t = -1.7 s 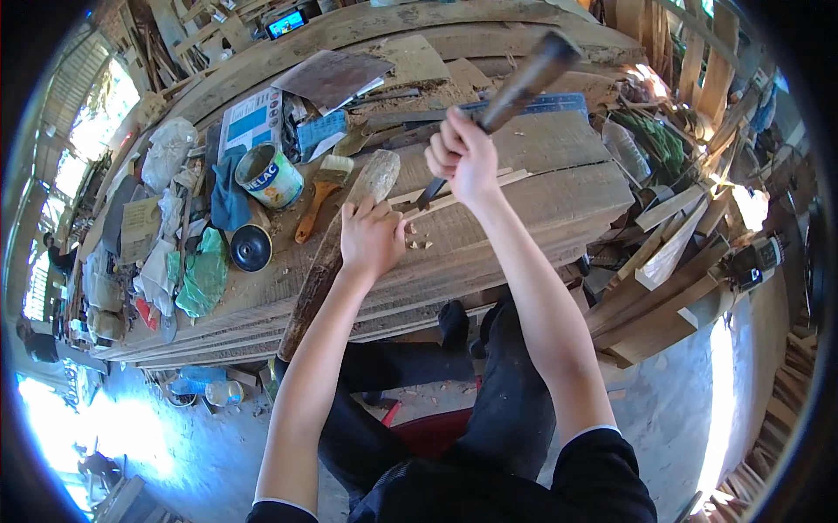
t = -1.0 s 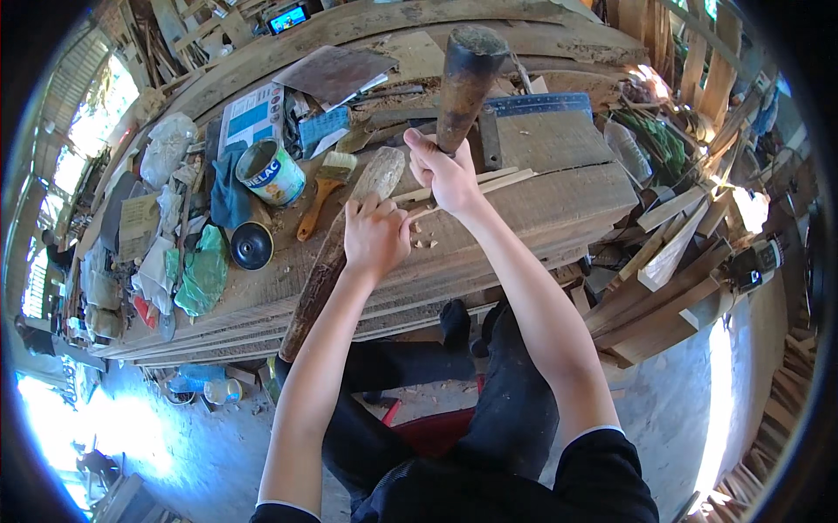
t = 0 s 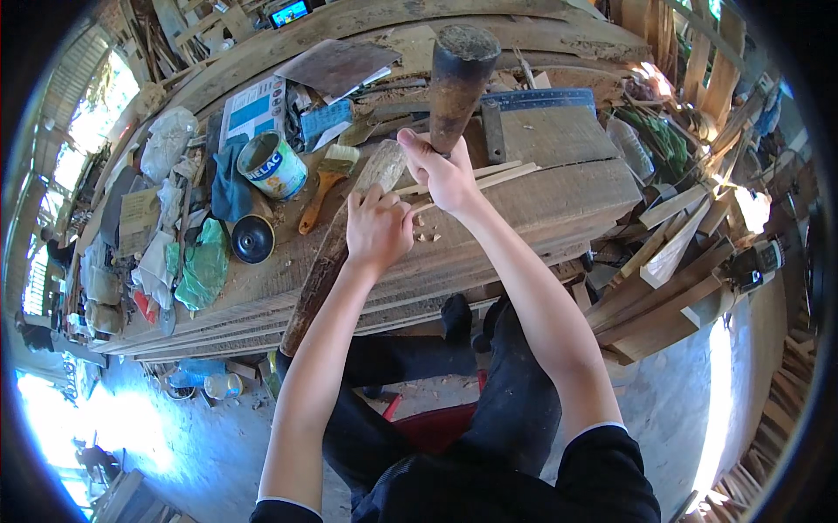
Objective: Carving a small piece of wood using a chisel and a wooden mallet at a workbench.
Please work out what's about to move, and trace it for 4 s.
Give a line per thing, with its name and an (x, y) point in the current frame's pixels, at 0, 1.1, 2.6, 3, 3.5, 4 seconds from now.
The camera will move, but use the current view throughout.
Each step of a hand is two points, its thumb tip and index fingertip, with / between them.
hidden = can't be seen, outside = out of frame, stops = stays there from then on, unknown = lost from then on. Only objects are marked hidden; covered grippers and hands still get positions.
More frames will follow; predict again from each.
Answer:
wooden-handled chisel: (445, 135) (355, 139) (372, 117) (372, 127) (375, 118) (388, 124)
long wooden club mallet: (335, 245) (326, 231) (148, 176) (163, 210) (88, 175) (192, 191)
left hand: (411, 214)/(403, 215) (339, 219)/(316, 220) (145, 212)/(138, 169) (148, 189)/(155, 150) (94, 182)/(111, 138) (175, 201)/(169, 145)
right hand: (401, 128)/(428, 170) (341, 159)/(364, 174) (352, 150)/(381, 171) (354, 158)/(368, 177) (359, 155)/(379, 171) (368, 161)/(383, 178)

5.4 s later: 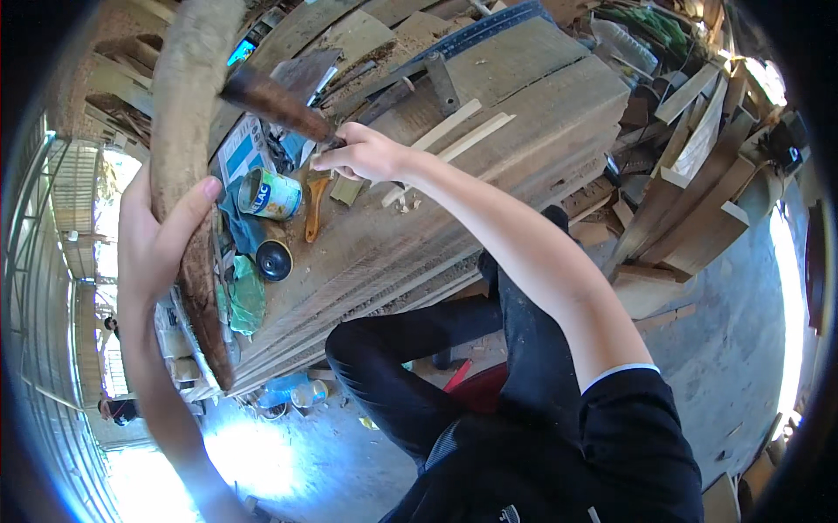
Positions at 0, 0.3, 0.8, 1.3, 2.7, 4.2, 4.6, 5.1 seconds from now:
wooden-handled chisel: (318, 131) (313, 141) (317, 138) (330, 135) (303, 282) (282, 241) (310, 163) (323, 137)
long wooden club mallet: (181, 196) (43, 276) (239, 264) (318, 219) stops
left hand: (153, 196)/(154, 170) (78, 181)/(92, 158) (253, 235)/(233, 221) (203, 102)/(238, 72) (236, 347)/(250, 348) (189, 275)/(208, 279) (212, 119)/(229, 135) (254, 65)/(266, 87)
right hand: (315, 169)/(341, 175) (311, 172)/(340, 179) (316, 173)/(345, 177) (321, 171)/(349, 176) (405, 161)/(401, 157) (431, 173)/(426, 165) (426, 175)/(421, 167) (425, 177)/(422, 166)

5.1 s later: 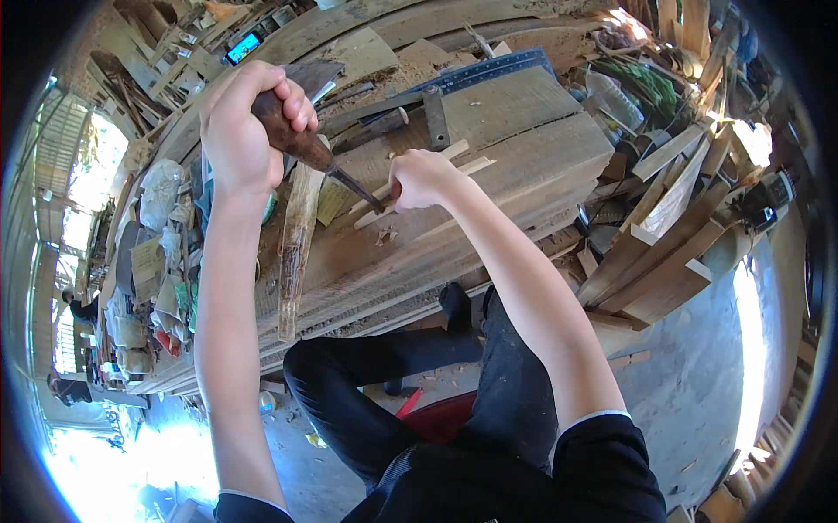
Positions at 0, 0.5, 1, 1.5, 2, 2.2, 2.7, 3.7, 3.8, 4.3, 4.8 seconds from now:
wooden-handled chisel: (322, 160) (288, 197) (260, 257) (239, 268) (226, 277) (231, 271) (252, 260) (258, 250) (253, 247) (245, 224) (256, 260)
thin notched wood strip: (424, 192) (420, 196) (453, 168) (398, 149) (376, 181) (373, 188) (373, 185) (411, 174) (406, 177) (403, 174) (439, 172)
left hand: (270, 70)/(276, 95) (214, 140)/(227, 161) (216, 212)/(247, 231) (148, 288)/(187, 278) (131, 292)/(166, 288) (139, 290)/(174, 284) (156, 260)/(194, 257) (149, 268)/(183, 261) (143, 259)/(179, 255) (139, 186)/(179, 186) (194, 223)/(233, 238)
right hand: (404, 208)/(403, 197) (436, 199)/(427, 182) (460, 172)/(453, 157) (419, 92)/(419, 111) (360, 109)/(383, 139) (353, 121)/(378, 150) (359, 118)/(384, 147) (428, 99)/(440, 126) (416, 101)/(431, 128) (402, 94)/(421, 121) (463, 100)/(469, 123)

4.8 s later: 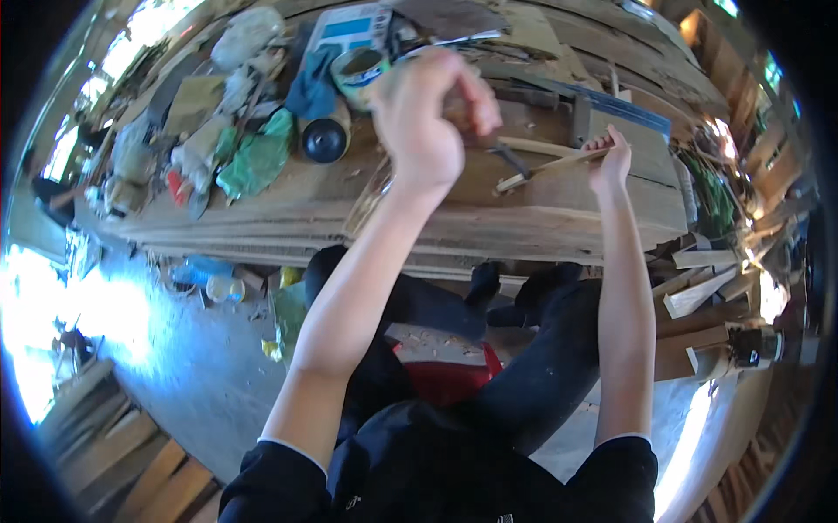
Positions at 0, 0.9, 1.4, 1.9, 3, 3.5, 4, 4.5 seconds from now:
wooden-handled chisel: (484, 135) (504, 126) (548, 169) (595, 145) (612, 139) (583, 165) (594, 137) (587, 128)
thin notched wood strip: (557, 163) (558, 177) stops
red plastic stool: (445, 379) (445, 379) (445, 379) (475, 345) (488, 342) (486, 341) (466, 337) (466, 337)
left hand: (437, 50)/(467, 97) (544, 105)/(547, 124) (481, 311)/(468, 287) (485, 339)/(470, 330) (499, 311)/(478, 299) (499, 313)/(473, 301) (508, 192)/(501, 178) (502, 185)/(501, 180)
right hand: (613, 124)/(608, 144) (521, 182)/(523, 168) (515, 191)/(541, 183) (562, 147)/(584, 158) (592, 131)/(608, 143) (539, 172)/(565, 178) (573, 130)/(597, 142) (554, 124)/(574, 137)

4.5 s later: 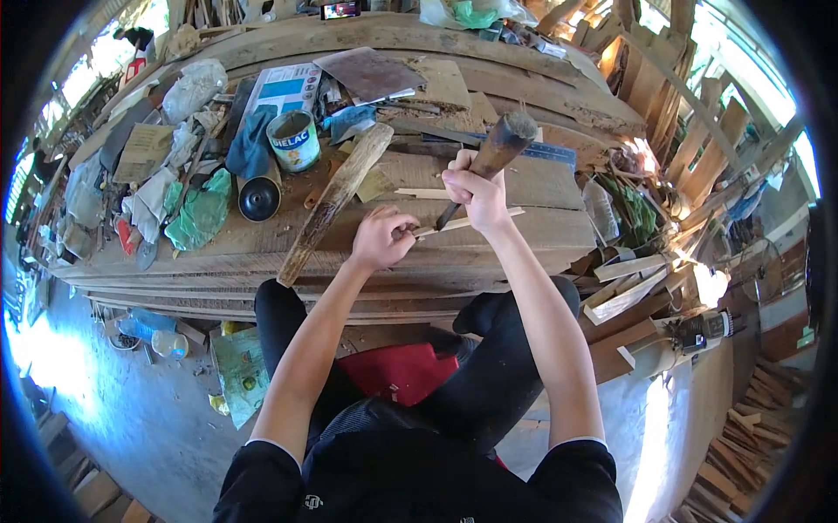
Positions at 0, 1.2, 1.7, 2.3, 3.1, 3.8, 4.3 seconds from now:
wooden-handled chisel: (477, 174) (499, 170) (444, 162) (464, 157) (469, 150) (437, 146) (456, 150)
long wooden club mallet: (334, 200) (334, 200) (334, 200) (334, 200) (333, 186) (275, 106) (316, 141)
left hand: (413, 231)/(412, 227) (418, 235)/(414, 230) (412, 228)/(409, 224) (410, 224)/(408, 221) (344, 205)/(314, 199) (276, 121)/(253, 130) (326, 146)/(293, 125)
right hand: (448, 175)/(466, 183) (474, 151)/(485, 171) (406, 177)/(425, 179) (432, 152)/(447, 164) (438, 143)/(455, 156) (405, 147)/(415, 153) (422, 144)/(441, 155)

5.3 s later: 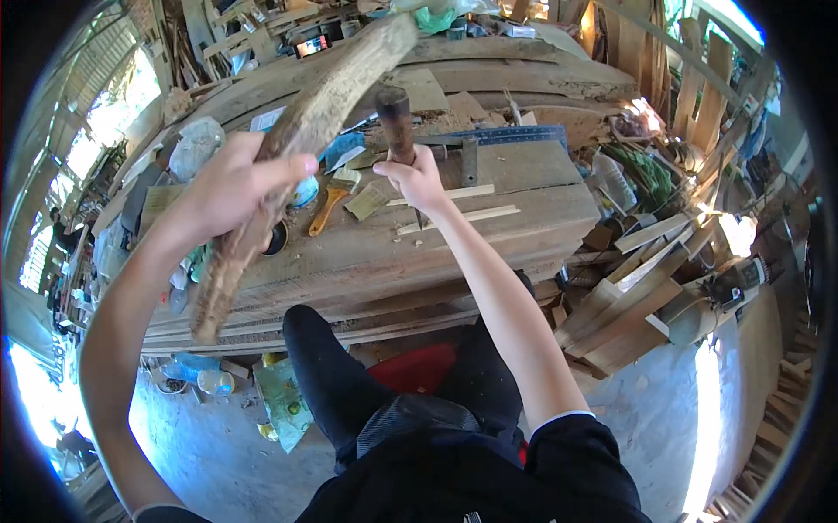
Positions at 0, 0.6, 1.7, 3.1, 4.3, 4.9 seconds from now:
wooden-handled chisel: (405, 157) (396, 152) (411, 159) (313, 293) (395, 235) (403, 222)
long wooden club mallet: (291, 157) (315, 153) hidden (316, 220) stops
thin notched wood strip: (458, 218) (458, 218) (458, 218) (449, 222) (472, 301) (454, 331)
left hand: (290, 132)/(265, 162) (319, 189)/(298, 177) (421, 71)/(429, 96) (236, 305)/(252, 313) (401, 278)/(379, 256) (440, 342)/(429, 339)
right hand: (376, 171)/(393, 174) (371, 163)/(383, 164) (398, 182)/(402, 173) (425, 227)/(423, 218) (436, 304)/(437, 295) (457, 339)/(465, 327)

